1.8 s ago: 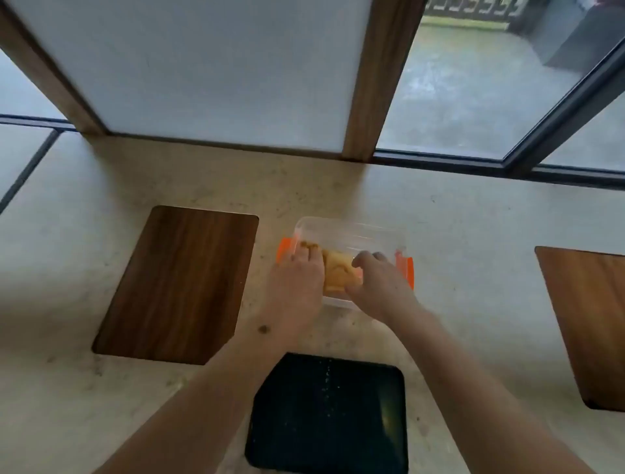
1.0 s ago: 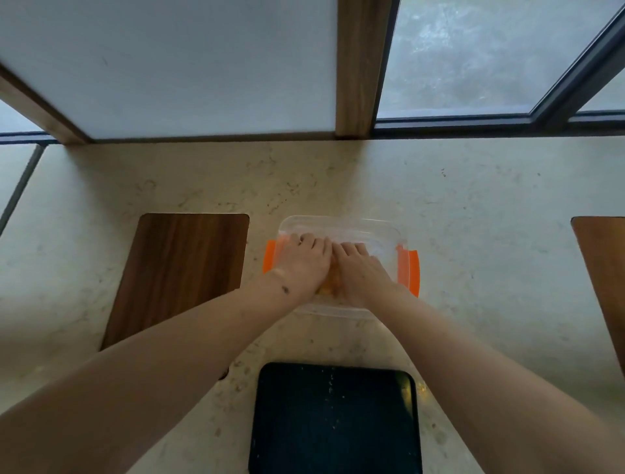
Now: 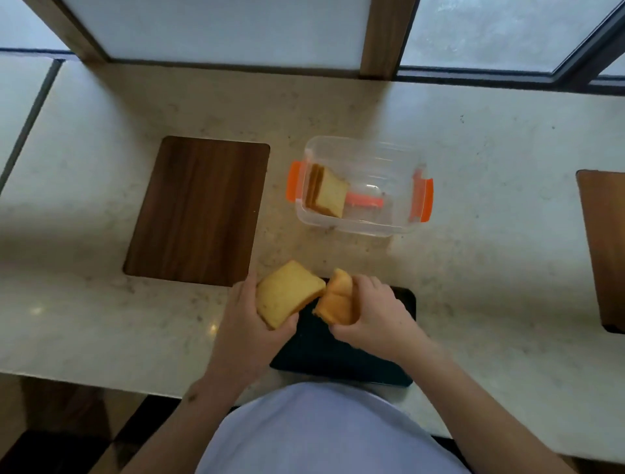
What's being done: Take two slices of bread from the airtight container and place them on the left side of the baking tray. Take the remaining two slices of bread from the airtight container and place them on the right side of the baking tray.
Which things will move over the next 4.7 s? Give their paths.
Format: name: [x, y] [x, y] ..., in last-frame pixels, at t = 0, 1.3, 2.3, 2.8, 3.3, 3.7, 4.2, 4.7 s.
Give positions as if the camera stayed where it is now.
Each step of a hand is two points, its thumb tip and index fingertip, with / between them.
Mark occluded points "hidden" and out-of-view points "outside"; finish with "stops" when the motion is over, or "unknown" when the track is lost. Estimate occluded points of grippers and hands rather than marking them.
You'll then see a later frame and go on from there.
browned bread heel slice: [337, 299] [291, 296] [302, 297] stops
pale bread slice: [288, 292] [239, 319] [299, 352] [300, 351] [300, 346] stops
pale bread slice: [331, 193] [331, 193] [331, 193] [331, 193] [331, 193] [331, 193] [346, 186] [361, 180]
pale bread slice: [313, 187] [313, 187] [313, 187] [313, 187] [313, 187] [313, 187] [320, 194] [327, 201]
left hand: [299, 315]/[259, 267] [252, 341]/[220, 299] [282, 336]/[281, 317] [282, 339]/[288, 326] [287, 372]/[295, 339] [327, 245]/[325, 227] [335, 172]/[344, 161] [329, 172]/[339, 161]
right hand: [328, 327]/[345, 286] [292, 318]/[302, 276] [328, 354]/[327, 351] [327, 352]/[324, 349] [323, 344]/[322, 340] [351, 226]/[348, 224] [319, 213]/[320, 176] [343, 204]/[363, 180]

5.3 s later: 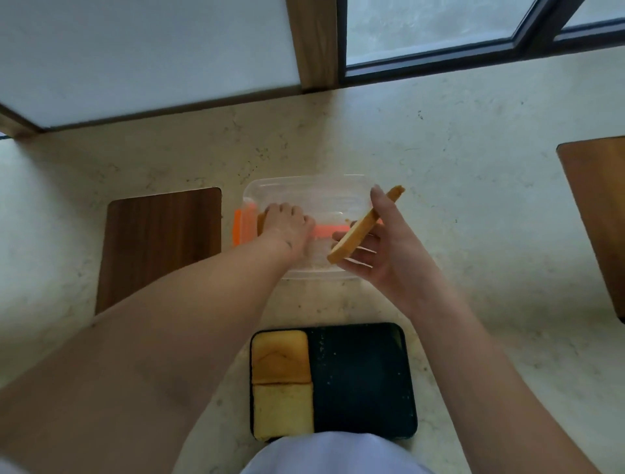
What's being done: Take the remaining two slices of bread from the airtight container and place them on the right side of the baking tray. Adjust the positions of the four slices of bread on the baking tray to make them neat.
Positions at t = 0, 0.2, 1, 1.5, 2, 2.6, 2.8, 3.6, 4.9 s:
pale bread slice: [365, 225] [371, 245] [356, 371] [362, 360] [360, 352] [371, 352] stops
pale bread slice: [264, 224] [313, 245] [307, 379] [318, 388] [334, 392] [379, 419] [373, 409] [375, 411] [382, 411]
left hand: [296, 243]/[303, 217] [303, 257]/[310, 215] [313, 410]/[295, 351] [321, 417]/[308, 355] [331, 418]/[328, 356] [372, 443]/[381, 377] [378, 432]/[352, 360] [356, 414]/[346, 395] [268, 391]/[269, 373]
right hand: [368, 194]/[344, 228] [372, 219]/[352, 235] [354, 403]/[356, 336] [376, 388]/[364, 332] [373, 375]/[360, 327] [371, 409]/[367, 404] [384, 412]/[379, 402] [398, 418]/[406, 408] [321, 380]/[328, 354]

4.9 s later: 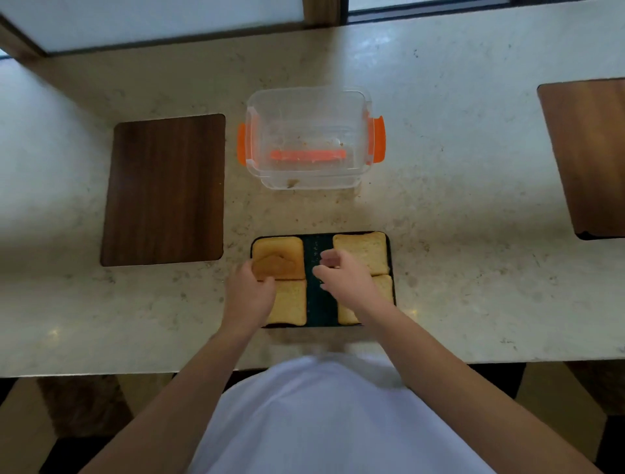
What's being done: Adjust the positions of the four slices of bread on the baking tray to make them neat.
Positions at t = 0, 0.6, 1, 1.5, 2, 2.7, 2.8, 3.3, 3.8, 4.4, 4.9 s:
left hand: [268, 277]/[269, 267] [250, 269]/[254, 261] [255, 256]/[257, 260] [270, 255]/[272, 257] [262, 267]/[268, 272] [247, 276]/[253, 293] [250, 276]/[255, 292] [287, 288]/[282, 273] [349, 257]/[336, 249] [332, 263]/[329, 253] [329, 311]/[325, 295]
right hand: [315, 266]/[322, 252] [296, 258]/[309, 250] [293, 259]/[309, 247] [300, 257]/[310, 252] [308, 263]/[320, 252] [294, 299]/[305, 288] [295, 300]/[302, 294] [323, 289]/[332, 278] [374, 261]/[383, 258] [365, 260]/[376, 252] [395, 311]/[395, 293]

